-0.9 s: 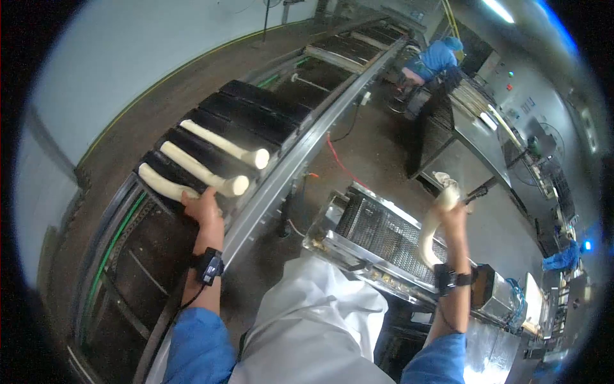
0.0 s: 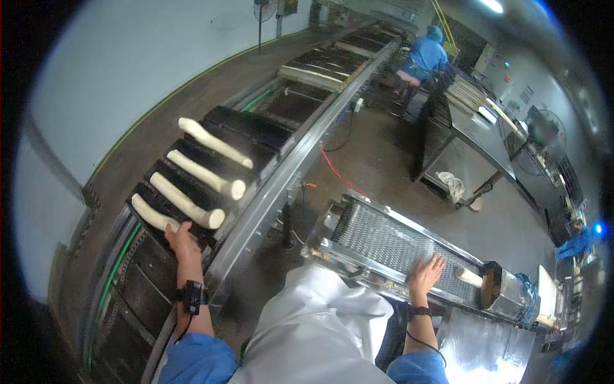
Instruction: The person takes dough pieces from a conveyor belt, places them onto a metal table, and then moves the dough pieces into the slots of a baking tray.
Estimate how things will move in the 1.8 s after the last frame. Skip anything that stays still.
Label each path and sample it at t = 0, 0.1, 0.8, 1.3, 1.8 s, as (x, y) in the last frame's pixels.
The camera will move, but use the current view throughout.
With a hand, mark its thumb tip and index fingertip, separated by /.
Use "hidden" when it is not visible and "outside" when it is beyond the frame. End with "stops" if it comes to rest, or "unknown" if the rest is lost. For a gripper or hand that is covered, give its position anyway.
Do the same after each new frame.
long pale dough piece: (155, 217) (152, 222) (135, 267) stops
long pale dough piece: (184, 203) (184, 203) (147, 242) (134, 276) (134, 276)
long pale dough piece: (204, 175) (204, 175) (204, 175) (145, 248) (136, 275)
long pale dough piece: (216, 144) (216, 144) (216, 144) (216, 144) (137, 229)
long pale dough piece: (469, 277) (469, 277) (459, 271) (444, 267) (424, 265)
left hand: (188, 223)/(169, 222) (182, 229)/(159, 227) (177, 259)/(169, 234) (184, 252)/(171, 231) (170, 241)/(152, 228)
right hand: (421, 263)/(438, 253) (425, 265)/(443, 254) (430, 266)/(444, 252) (416, 258)/(422, 251) (404, 252)/(408, 243)

